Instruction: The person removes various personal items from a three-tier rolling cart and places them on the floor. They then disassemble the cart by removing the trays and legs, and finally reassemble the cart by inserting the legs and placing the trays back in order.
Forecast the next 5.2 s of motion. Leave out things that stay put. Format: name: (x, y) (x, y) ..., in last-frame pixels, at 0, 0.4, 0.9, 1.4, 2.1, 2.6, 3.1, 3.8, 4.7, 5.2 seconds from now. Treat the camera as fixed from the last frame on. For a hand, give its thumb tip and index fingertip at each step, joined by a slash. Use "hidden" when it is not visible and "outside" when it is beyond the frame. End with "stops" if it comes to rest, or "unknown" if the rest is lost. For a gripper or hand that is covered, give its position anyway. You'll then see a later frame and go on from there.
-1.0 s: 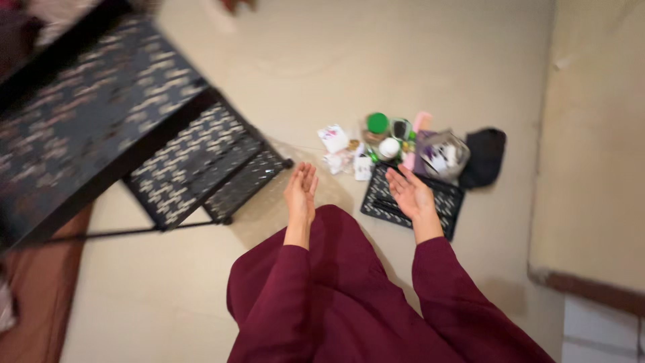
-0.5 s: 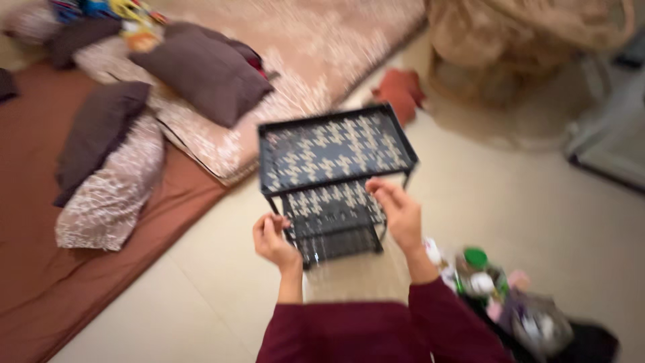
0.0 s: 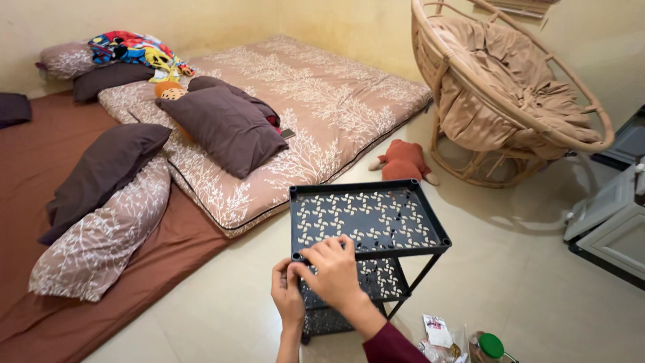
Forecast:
black perforated plastic tray: (367, 219) (368, 226) (376, 224) (378, 232) (367, 234) (367, 234) (332, 240) (331, 243) (361, 233) (357, 233)
left hand: (290, 268)/(292, 260) (299, 274)/(303, 265) (272, 219)/(282, 211) (303, 214)/(299, 198) (266, 211)/(265, 196) (411, 172)/(414, 165) (407, 198)/(399, 198) (412, 197)/(404, 197) (446, 265)/(444, 243) (429, 264)/(446, 245)
right hand: (294, 265)/(303, 254) (297, 262)/(305, 256) (312, 213)/(318, 209) (306, 201)/(297, 202) (318, 198)/(304, 183) (442, 213)/(437, 208) (397, 216)/(390, 208) (392, 217)/(385, 209) (444, 275)/(432, 263) (430, 262)/(423, 250)

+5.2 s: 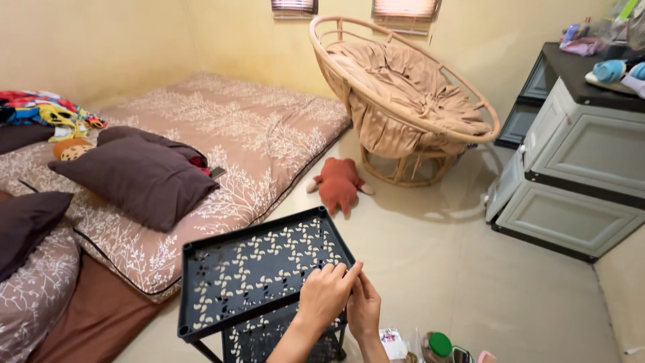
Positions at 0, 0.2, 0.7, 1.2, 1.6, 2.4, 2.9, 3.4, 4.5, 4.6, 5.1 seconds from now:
black perforated plastic tray: (267, 272) (268, 271) (282, 270) (275, 253) (327, 240) outside outside outside outside outside outside
left hand: (347, 285)/(359, 262) (346, 279)/(358, 257) (176, 274)/(170, 268) (188, 281)/(194, 273) (218, 275)/(220, 245) outside outside outside outside outside outside
right hand: (357, 277)/(351, 265) (355, 279)/(352, 265) (372, 243)/(359, 239) (362, 235)/(355, 223) (452, 251)/(441, 225) outside outside outside outside outside outside

